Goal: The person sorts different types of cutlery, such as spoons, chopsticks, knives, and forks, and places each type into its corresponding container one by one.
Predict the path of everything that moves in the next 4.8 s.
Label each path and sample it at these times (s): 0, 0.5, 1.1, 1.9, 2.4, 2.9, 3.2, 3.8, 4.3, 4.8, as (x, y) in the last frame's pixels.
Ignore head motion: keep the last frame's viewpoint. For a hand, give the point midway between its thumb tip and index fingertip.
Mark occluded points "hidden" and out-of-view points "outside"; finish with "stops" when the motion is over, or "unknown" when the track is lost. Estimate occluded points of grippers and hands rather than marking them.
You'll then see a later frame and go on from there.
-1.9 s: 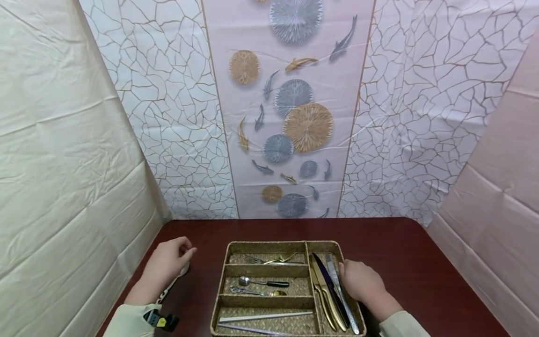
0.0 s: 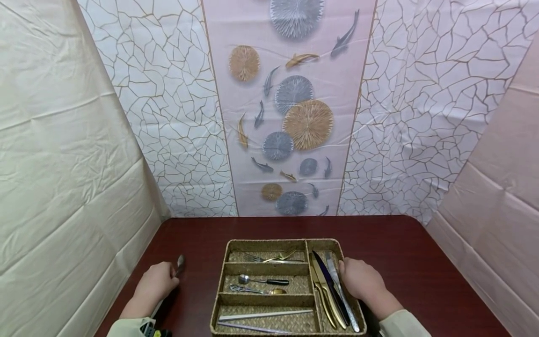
silver spoon with black-and-white patterned handle: (171, 283) (179, 270) (206, 249) (250, 264) (252, 270) (255, 276) (258, 280) (259, 284) stops
left hand: (178, 281) (189, 265) (215, 242) (257, 262) (259, 269) (260, 273) (260, 274) (263, 279) (259, 271) (238, 256)

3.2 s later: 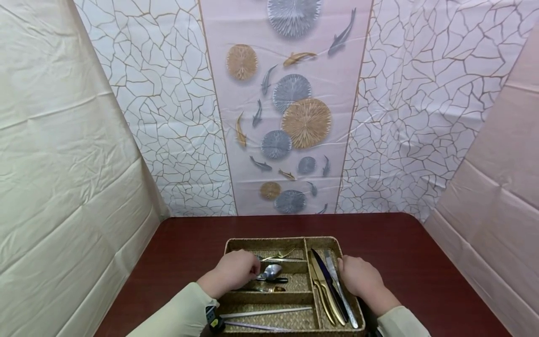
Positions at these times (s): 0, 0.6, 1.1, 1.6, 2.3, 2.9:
left hand: (259, 273) (262, 277) (258, 270) (237, 255) (233, 254) (233, 253)

